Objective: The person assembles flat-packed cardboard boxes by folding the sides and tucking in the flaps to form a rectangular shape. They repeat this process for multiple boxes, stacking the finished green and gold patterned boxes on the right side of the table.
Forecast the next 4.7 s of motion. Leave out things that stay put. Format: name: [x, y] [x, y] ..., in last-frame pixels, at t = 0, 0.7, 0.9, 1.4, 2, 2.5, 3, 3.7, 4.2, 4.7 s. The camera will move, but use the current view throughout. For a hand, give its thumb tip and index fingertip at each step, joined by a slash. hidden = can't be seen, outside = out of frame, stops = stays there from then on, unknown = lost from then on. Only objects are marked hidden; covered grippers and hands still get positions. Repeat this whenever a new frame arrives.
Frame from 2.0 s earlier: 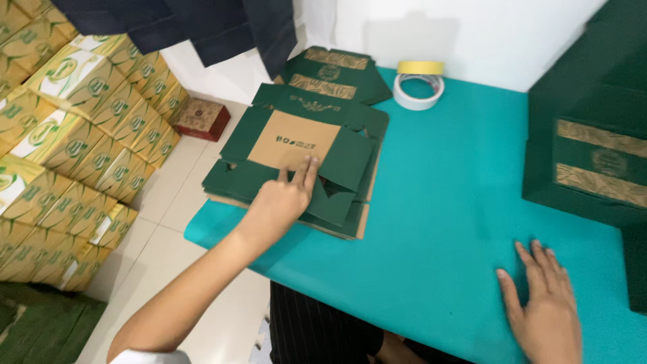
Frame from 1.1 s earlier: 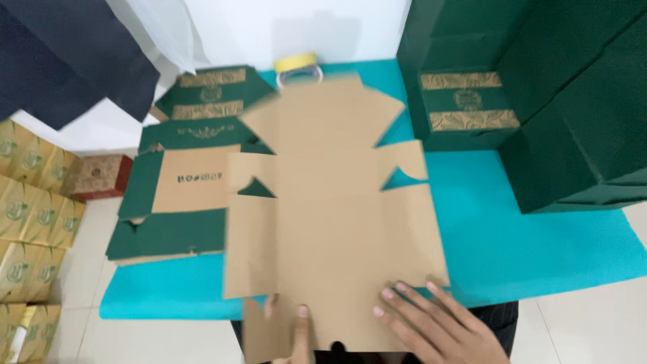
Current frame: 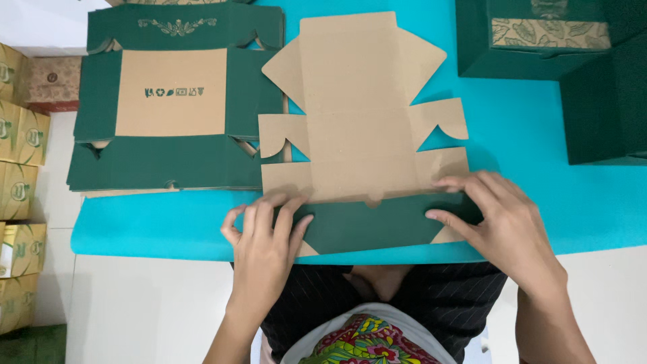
green and brown folding cardboard box: [362, 157] [360, 152] [363, 158] [369, 140] [380, 136] [373, 156] [371, 155] [368, 157] [361, 153] [335, 150]
left hand: [308, 216]/[301, 199] [353, 259]/[347, 206] [346, 262]/[341, 214] [333, 152]/[310, 164] [323, 108]/[332, 66] [390, 160]/[384, 106] [386, 147]/[378, 99] [381, 155]/[402, 130] [309, 140]/[328, 151] [215, 169]/[233, 170]
right hand: [430, 215]/[440, 188] [394, 263]/[392, 211] [398, 260]/[394, 214] [451, 167]/[460, 156] [425, 144]/[414, 127] [392, 231]/[386, 196] [421, 197]/[448, 124] [392, 247]/[419, 164] [420, 245]/[423, 185] [449, 198]/[445, 186]

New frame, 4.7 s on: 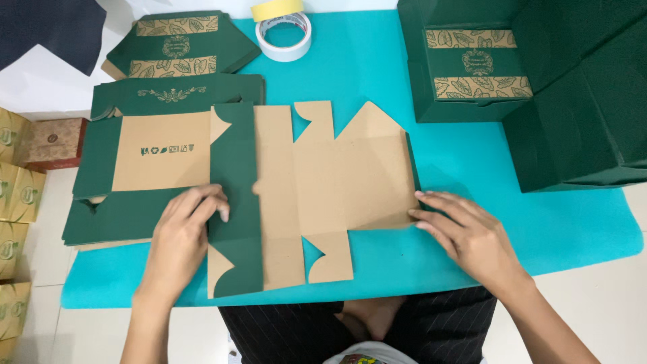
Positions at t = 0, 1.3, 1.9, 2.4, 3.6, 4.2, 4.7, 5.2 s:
green and brown folding cardboard box: [313, 190] [306, 189] [307, 181] [312, 179] [307, 183] [303, 178] [304, 177] [309, 172]
left hand: [204, 214]/[222, 213] [315, 278]/[329, 226] [322, 222]/[321, 200] [331, 295]/[324, 239] [263, 223]/[233, 198] [274, 294]/[250, 228] [195, 265]/[195, 255] [219, 241]/[170, 230]
right hand: [418, 226]/[414, 215] [391, 247]/[391, 214] [355, 259]/[343, 221] [366, 253]/[359, 214] [327, 275]/[314, 248] [307, 290]/[301, 244] [309, 288]/[302, 242] [278, 288]/[264, 245]

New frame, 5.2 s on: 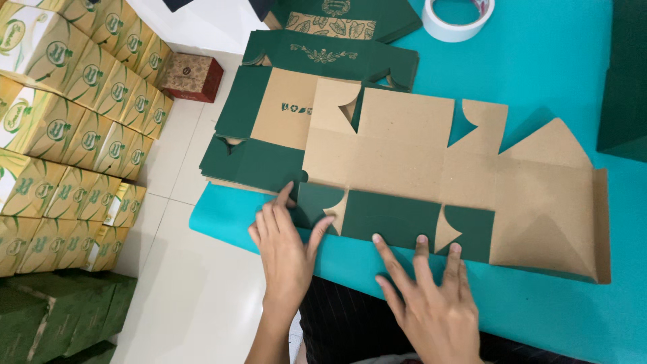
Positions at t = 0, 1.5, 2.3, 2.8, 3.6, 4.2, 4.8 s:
green and brown folding cardboard box: [450, 177] [489, 188] [458, 189] [460, 190] [435, 183] [439, 177] [434, 175]
left hand: [333, 218]/[290, 192] [432, 218]/[437, 178] [363, 285]/[383, 283] [293, 191]/[318, 196] [313, 208]/[319, 199] [330, 191]/[323, 193] [349, 241]/[344, 196]
right hand: [376, 283]/[377, 237] [547, 326]/[547, 311] [517, 266]/[505, 240] [467, 287]/[451, 265] [397, 253]/[401, 233] [376, 210]/[363, 209] [381, 218]/[351, 201]

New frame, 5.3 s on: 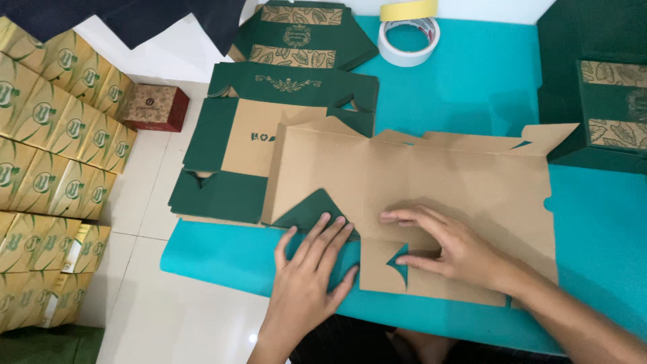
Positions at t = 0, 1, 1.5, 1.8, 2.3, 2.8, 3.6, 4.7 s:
green and brown folding cardboard box: [406, 192] [412, 188] [414, 191] [412, 191] [414, 185] stops
left hand: [356, 266]/[353, 226] [375, 245]/[381, 230] [397, 268]/[394, 245] [404, 291]/[402, 263] [431, 287]/[422, 241] [459, 290]/[429, 242] [493, 294]/[497, 243] [481, 291]/[509, 248]
right hand: [398, 260]/[382, 218] [402, 251]/[389, 237] [432, 255]/[398, 245] [479, 252]/[462, 249] [530, 256]/[531, 247] [497, 273]/[484, 244] [543, 306]/[573, 247] [575, 269]/[578, 247]

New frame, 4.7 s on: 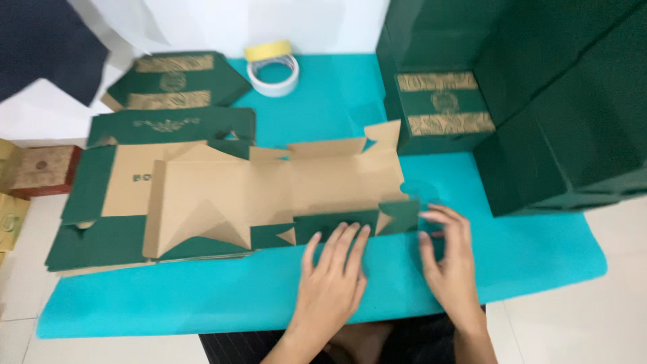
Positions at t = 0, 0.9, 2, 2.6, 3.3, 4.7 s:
left hand: [359, 271]/[367, 228] [319, 231]/[316, 230] [330, 235]/[337, 238] [337, 222]/[343, 226] [336, 226]/[319, 236] [350, 228]/[358, 230]
right hand: [424, 234]/[422, 216] [402, 234]/[402, 230] [397, 227]/[400, 224] [388, 225]/[390, 222] [404, 226]/[410, 238] [402, 225]/[408, 238]

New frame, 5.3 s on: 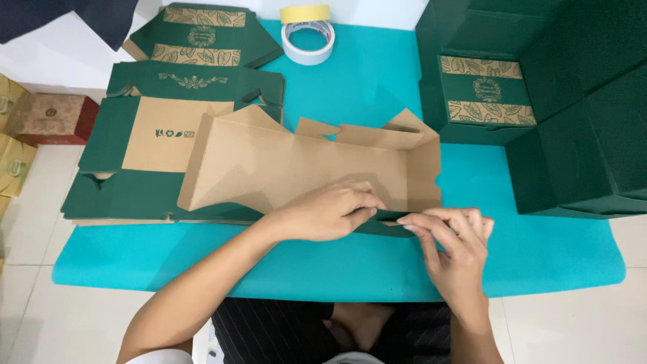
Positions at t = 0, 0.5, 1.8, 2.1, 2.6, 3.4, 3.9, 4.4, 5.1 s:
green and brown folding cardboard box: [326, 172] [325, 175] [335, 177] [334, 179] [339, 180] [366, 182] [355, 165] [386, 177] [394, 179]
left hand: [374, 212]/[384, 211] [280, 233]/[276, 202] [344, 236]/[367, 218] [336, 225]/[371, 219] [349, 229]/[385, 219] [356, 275]/[368, 279] [378, 271]/[348, 254] [338, 235]/[329, 234] [353, 263]/[346, 258]
right hand: [412, 221]/[402, 220] [414, 238]/[409, 213] [415, 228]/[396, 235] [419, 233]/[401, 238] [418, 232]/[399, 237] [466, 242]/[453, 239] [396, 190]/[392, 162] [428, 218]/[423, 217] [419, 225]/[421, 224]

